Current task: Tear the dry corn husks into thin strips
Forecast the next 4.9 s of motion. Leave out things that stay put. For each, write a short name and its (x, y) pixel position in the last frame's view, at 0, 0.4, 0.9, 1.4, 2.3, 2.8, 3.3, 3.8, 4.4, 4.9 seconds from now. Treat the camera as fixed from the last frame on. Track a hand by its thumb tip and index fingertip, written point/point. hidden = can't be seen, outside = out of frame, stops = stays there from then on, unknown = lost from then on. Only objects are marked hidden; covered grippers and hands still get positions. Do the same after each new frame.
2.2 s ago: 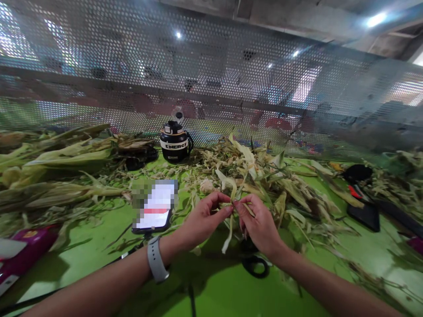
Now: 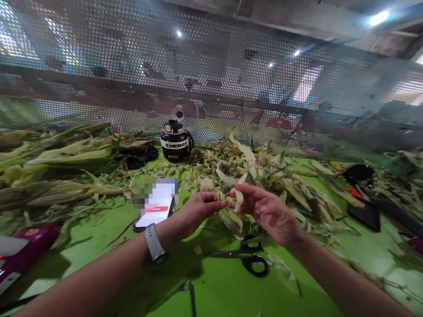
pale green corn husk strip: (233, 201) (234, 203) (227, 210) (232, 211) (231, 218) (228, 213) (235, 203) (239, 205) (232, 203) (231, 207)
left hand: (230, 204)/(225, 208) (234, 214)/(228, 211) (234, 215)/(222, 210) (235, 219)/(223, 214) (233, 227)/(226, 214) (236, 223)/(228, 211) (235, 216)/(233, 210) (236, 205)/(228, 213) (211, 207)/(207, 207) (230, 204)/(224, 208)
right hand: (252, 206)/(235, 191) (239, 208)/(238, 210) (232, 211)/(235, 214) (238, 211)/(242, 220) (234, 219)/(238, 227) (234, 214)/(233, 219) (232, 211)/(235, 209) (234, 216)/(236, 207) (243, 208)/(240, 198) (238, 209)/(227, 197)

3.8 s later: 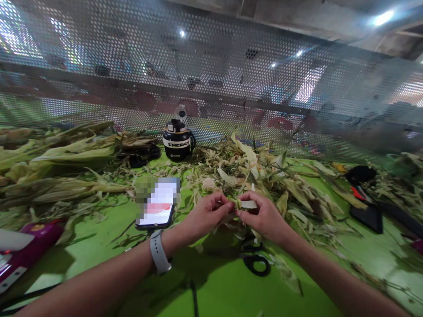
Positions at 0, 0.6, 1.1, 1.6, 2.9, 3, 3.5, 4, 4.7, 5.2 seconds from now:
pale green corn husk strip: (241, 204) (234, 203) (233, 207) (233, 212) (226, 204) (225, 202) (229, 198) (229, 201) (232, 210) (229, 210)
left hand: (238, 205)/(230, 212) (213, 206)/(210, 206) (232, 204)/(226, 207) (237, 218)/(240, 216) (234, 213)/(228, 209) (232, 212)/(226, 208) (232, 206)/(230, 197) (228, 200)/(221, 196) (233, 208)/(232, 202) (234, 209)/(231, 214)
right hand: (236, 215)/(238, 207) (245, 208)/(242, 198) (240, 208)/(229, 196) (237, 210)/(231, 204) (236, 207)/(238, 214) (239, 203)/(241, 211) (232, 214)/(232, 221) (231, 215)/(237, 224) (226, 224)/(240, 232) (233, 216)/(239, 222)

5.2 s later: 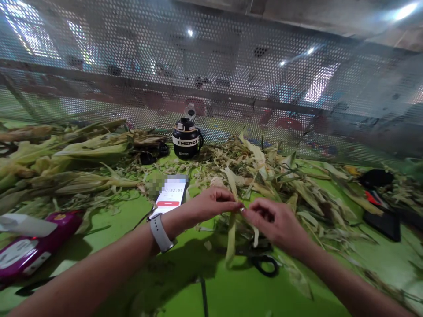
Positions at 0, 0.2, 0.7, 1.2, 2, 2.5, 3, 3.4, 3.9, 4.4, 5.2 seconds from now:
pale green corn husk strip: (238, 210) (244, 218) (249, 231) (238, 212) (241, 198) (239, 197) (250, 209) (248, 220) (246, 212) (240, 209) (250, 205)
left hand: (243, 208)/(240, 213) (252, 222)/(246, 232) (256, 234)/(250, 241) (248, 214)/(233, 221) (241, 198)/(243, 202) (243, 200)/(236, 207) (256, 219)/(244, 233) (264, 246)/(249, 257) (249, 209)/(248, 219) (249, 208)/(247, 206) (251, 204)/(250, 215)
right hand: (242, 215)/(247, 221) (245, 205)/(243, 212) (248, 199)/(245, 206) (245, 221)/(245, 224) (265, 185)/(267, 183) (244, 207)/(252, 220) (250, 202)/(248, 203) (238, 214)/(238, 227) (252, 198)/(263, 215) (247, 211)/(251, 223) (259, 196)/(260, 211)

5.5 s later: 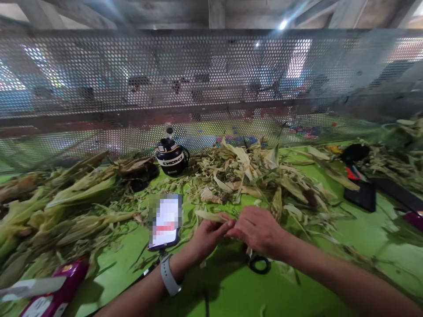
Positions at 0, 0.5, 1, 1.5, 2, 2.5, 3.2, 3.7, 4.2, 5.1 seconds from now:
pale green corn husk strip: (223, 221) (221, 205) (214, 201) (225, 213) (227, 214) (216, 204) (226, 216) (225, 214) (221, 209) (224, 207)
left hand: (236, 222)/(235, 227) (221, 209)/(227, 209) (217, 204)/(218, 201) (223, 218)/(227, 209) (227, 220)/(229, 212) (215, 203)/(215, 200) (224, 223)/(230, 221) (226, 221)/(228, 220) (222, 214)/(220, 205) (224, 214)/(224, 208)
right hand: (231, 226)/(240, 229) (255, 183)/(255, 185) (223, 219)/(228, 230) (231, 210)/(232, 215) (230, 211)/(232, 216) (229, 214)/(228, 210) (232, 211)/(231, 214) (230, 210)/(232, 215) stops

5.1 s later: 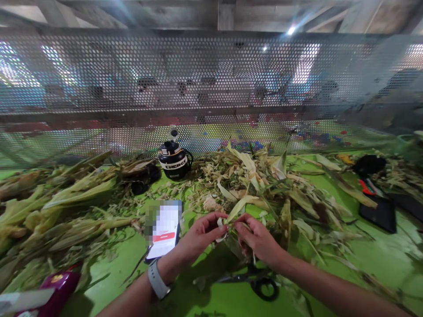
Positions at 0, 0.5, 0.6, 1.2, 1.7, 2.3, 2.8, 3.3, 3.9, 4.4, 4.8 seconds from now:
pale green corn husk strip: (229, 220) (222, 215) (221, 215) (219, 212) (230, 219) (233, 225) (227, 225) (230, 227) (234, 234) stops
left hand: (229, 229)/(228, 220) (219, 215)/(217, 206) (218, 214)/(213, 204) (216, 211)/(207, 206) (227, 228)/(226, 222) (233, 233)/(226, 226) (230, 227)/(220, 223) (234, 234)/(221, 229) (234, 241)/(226, 235) (232, 244)/(228, 224) (235, 243)/(230, 225)
right hand: (233, 224)/(236, 230) (235, 225)/(238, 202) (235, 228)/(235, 203) (236, 233)/(229, 213) (243, 224)/(237, 224) (239, 218)/(239, 217) (240, 238)/(229, 229) (234, 228)/(243, 240) (233, 236)/(241, 243) (229, 238)/(230, 231) (235, 234)/(233, 235)

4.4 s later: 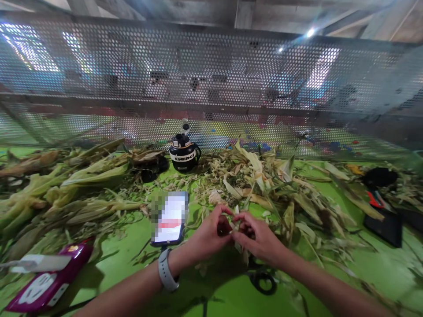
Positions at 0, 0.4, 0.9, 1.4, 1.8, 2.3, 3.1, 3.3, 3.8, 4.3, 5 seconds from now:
pale green corn husk strip: (235, 226) (236, 228) (236, 232) (249, 253) (247, 264) (235, 236) (229, 238) (220, 231) (225, 210) (225, 215) (232, 229)
left hand: (235, 237)/(233, 219) (238, 237)/(235, 220) (236, 242)/(238, 224) (252, 269)/(256, 270) (253, 264)/(267, 275) (245, 232)/(239, 243) (240, 246)/(237, 250) (235, 236)/(231, 246) (234, 217)/(235, 219) (233, 215)/(234, 220) (244, 238)/(243, 242)
right hand: (233, 231)/(233, 225) (239, 228)/(236, 229) (237, 233)/(237, 236) (241, 218)/(243, 221) (236, 219)/(238, 222) (236, 222)/(246, 236) (235, 249)/(237, 265) (232, 242)/(236, 256) (231, 234)/(232, 243) (222, 250)/(227, 262) (238, 212)/(247, 233)

